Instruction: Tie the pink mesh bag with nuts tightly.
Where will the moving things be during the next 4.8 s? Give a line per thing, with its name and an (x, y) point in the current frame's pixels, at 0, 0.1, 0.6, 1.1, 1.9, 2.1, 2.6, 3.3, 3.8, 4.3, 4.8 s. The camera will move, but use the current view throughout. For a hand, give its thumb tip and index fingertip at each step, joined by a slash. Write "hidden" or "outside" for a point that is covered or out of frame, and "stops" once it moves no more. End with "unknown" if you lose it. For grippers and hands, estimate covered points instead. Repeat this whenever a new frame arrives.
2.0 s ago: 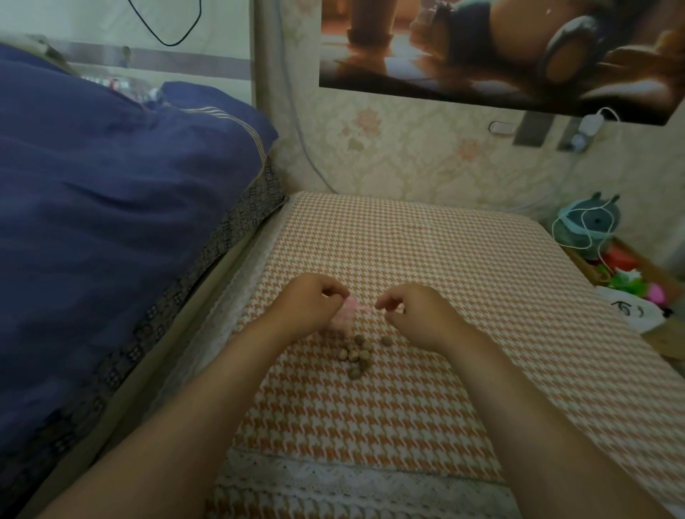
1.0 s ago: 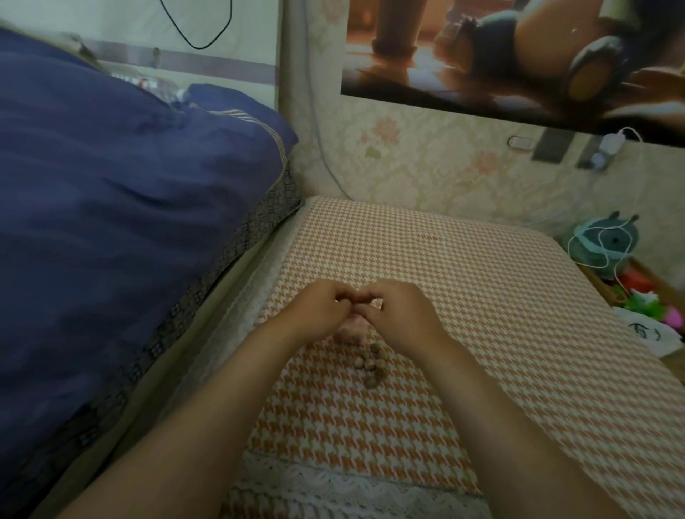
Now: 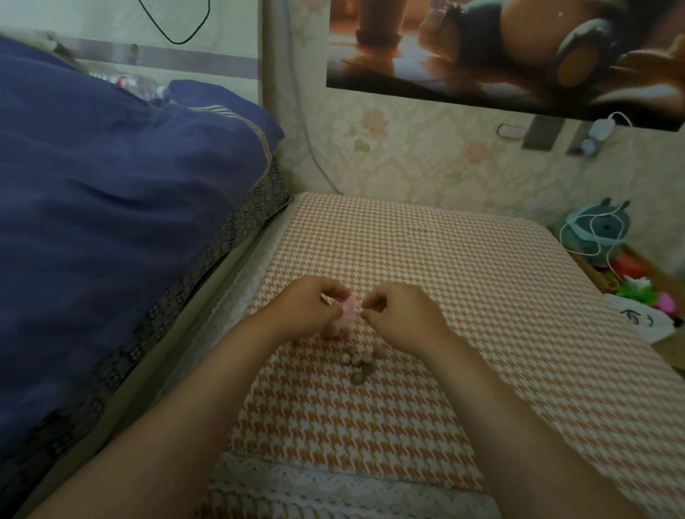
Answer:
pink mesh bag with nuts: (341, 319) (343, 318) (343, 324) (355, 319) (366, 323) (366, 323) (369, 325) (368, 325) (369, 323) (373, 327) (365, 320)
left hand: (337, 306)/(349, 292) (338, 307)/(351, 293) (346, 307)/(355, 299) (347, 299)/(357, 287) (353, 345)/(352, 336) (363, 297)/(360, 293) (374, 302)/(378, 298) (359, 356)/(363, 347) (369, 322)/(366, 312) (382, 303)/(381, 298) (361, 298)/(356, 305)
right hand: (362, 308)/(364, 305) (361, 296)/(362, 291) (343, 298)/(341, 298) (374, 298)/(379, 313) (382, 300)/(371, 298) (379, 303)/(369, 301) (385, 304)/(369, 302) (385, 308)/(375, 303) (384, 309)/(373, 303) (380, 312)/(375, 312) (399, 329)/(389, 325)

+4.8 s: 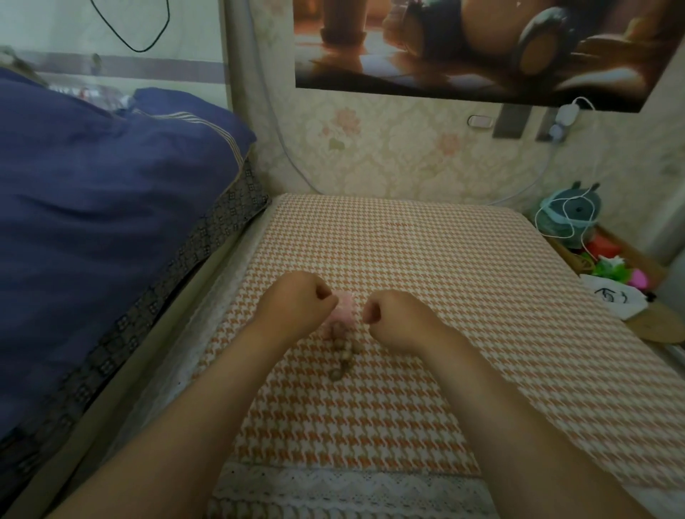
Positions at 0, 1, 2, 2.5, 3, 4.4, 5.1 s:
left hand: (334, 295)/(330, 302) (339, 298)/(348, 288) (342, 367)/(341, 361) (363, 295)/(358, 294) (347, 300)/(347, 292) (342, 306)/(348, 292) (350, 350)/(362, 344)
right hand: (374, 323)/(363, 320) (340, 299)/(339, 291) (355, 306)/(347, 305) (363, 304)/(358, 315) (359, 303)/(346, 301) (344, 299)/(343, 296) (359, 305)/(347, 302)

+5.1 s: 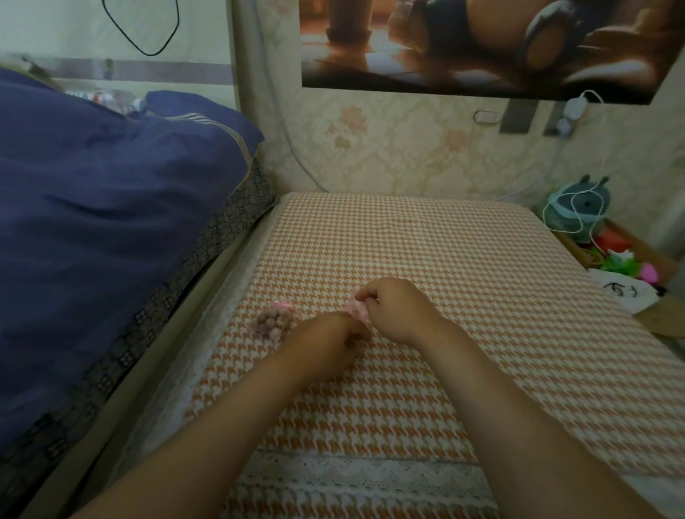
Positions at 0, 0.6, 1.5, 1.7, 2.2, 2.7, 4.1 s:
pink mesh bag with nuts: (358, 314) (355, 316) (344, 307) (342, 304) (353, 317) (363, 326) (371, 328)
left hand: (358, 343)/(371, 337) (360, 298)/(362, 294) (330, 291)/(336, 292) (331, 291)/(337, 289) (350, 298)/(357, 295) (352, 303)/(365, 304) (371, 315)/(366, 326)
right hand: (367, 299)/(355, 297) (357, 304)/(356, 305) (362, 321)/(346, 321) (345, 342)/(332, 336) (349, 292)/(355, 290) (367, 316)/(356, 310) (378, 314)/(373, 306)

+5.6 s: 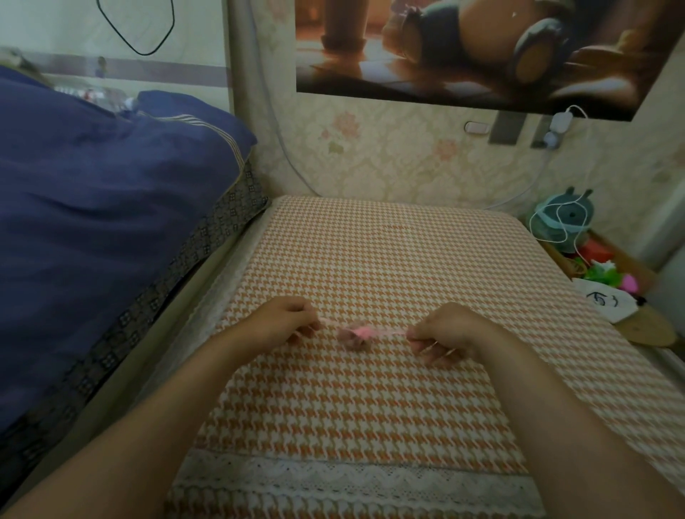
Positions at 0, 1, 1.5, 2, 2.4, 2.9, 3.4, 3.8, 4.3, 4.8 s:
pink mesh bag with nuts: (356, 336) (361, 356) (366, 352) (367, 345) (352, 335) (344, 337) (350, 343) stops
left hand: (314, 313)/(318, 328) (367, 318)/(371, 330) (351, 305)/(359, 329) (372, 339)/(363, 337) (346, 321)/(346, 332) (327, 324)/(317, 339) (361, 323)/(361, 336) (348, 324)/(356, 322) (354, 321)/(351, 296) (355, 323)/(350, 306)
right hand: (408, 333)/(409, 343) (368, 310)/(360, 314) (350, 322)/(357, 325) (374, 320)/(375, 327) (367, 316)/(368, 321) (354, 327)/(354, 332) (358, 324)/(361, 339) (359, 324)/(354, 325) (350, 327)/(348, 325) (357, 315)/(350, 314)

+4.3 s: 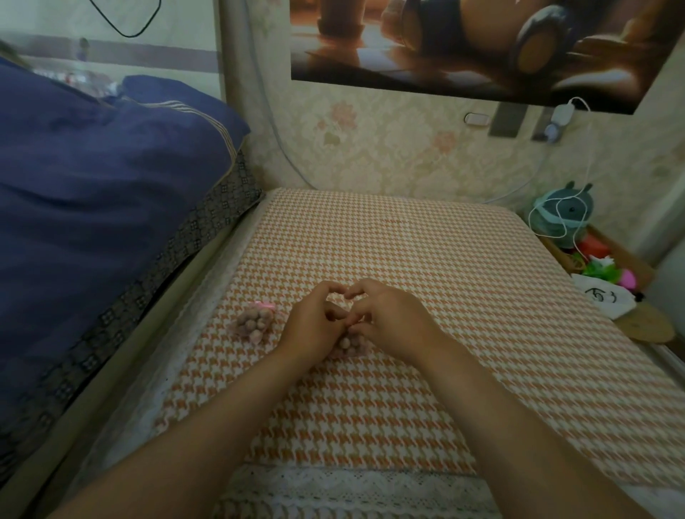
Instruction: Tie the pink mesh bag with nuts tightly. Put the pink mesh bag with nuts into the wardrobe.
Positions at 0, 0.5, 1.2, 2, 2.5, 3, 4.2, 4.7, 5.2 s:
pink mesh bag with nuts: (351, 341) (353, 341) (352, 340) (353, 342) (359, 344) (365, 344) (355, 339) (358, 337) (403, 332)
pink mesh bag with nuts: (255, 322) (255, 322) (255, 322) (255, 322) (255, 322) (255, 322) (255, 322) (290, 312) (369, 326)
left hand: (352, 320)/(348, 294) (353, 321)/(347, 304) (344, 320)/(350, 304) (341, 324)/(349, 313) (348, 329)/(347, 323) (351, 323)/(352, 328) (327, 308)/(329, 299) (297, 318)/(293, 301) (383, 342)/(369, 300)
right hand: (348, 326)/(345, 324) (354, 313)/(348, 312) (354, 314)/(348, 323) (351, 323)/(347, 329) (353, 318)/(348, 329) (356, 319)/(356, 334) (367, 323)/(374, 310) (358, 350)/(356, 318) (395, 340)/(399, 292)

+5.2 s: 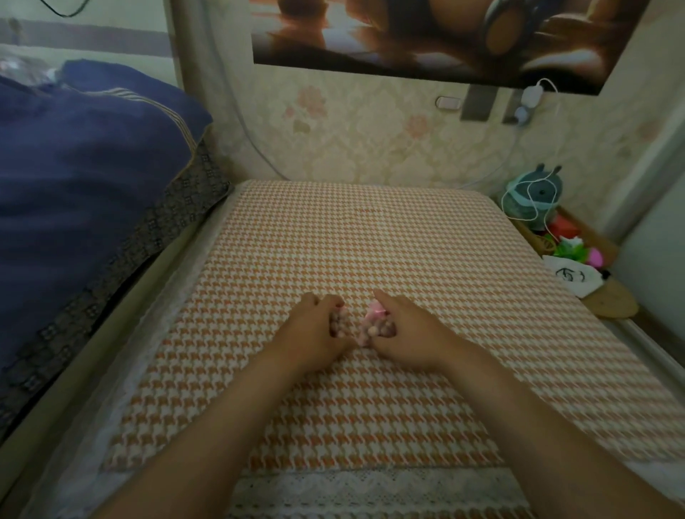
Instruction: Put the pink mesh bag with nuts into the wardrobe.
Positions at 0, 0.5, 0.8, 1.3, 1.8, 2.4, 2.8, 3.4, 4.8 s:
pink mesh bag with nuts: (376, 325) (380, 318) (377, 291) (531, 192) outside hidden hidden hidden hidden
pink mesh bag with nuts: (339, 322) (341, 311) (355, 278) (480, 164) outside hidden hidden hidden hidden
left hand: (356, 337)/(341, 295) (345, 328)/(349, 294) (359, 293)/(364, 268) (472, 187)/(490, 166) outside unknown
right hand: (368, 335)/(371, 285) (373, 326)/(364, 297) (374, 292)/(361, 270) (524, 193)/(507, 180) outside unknown

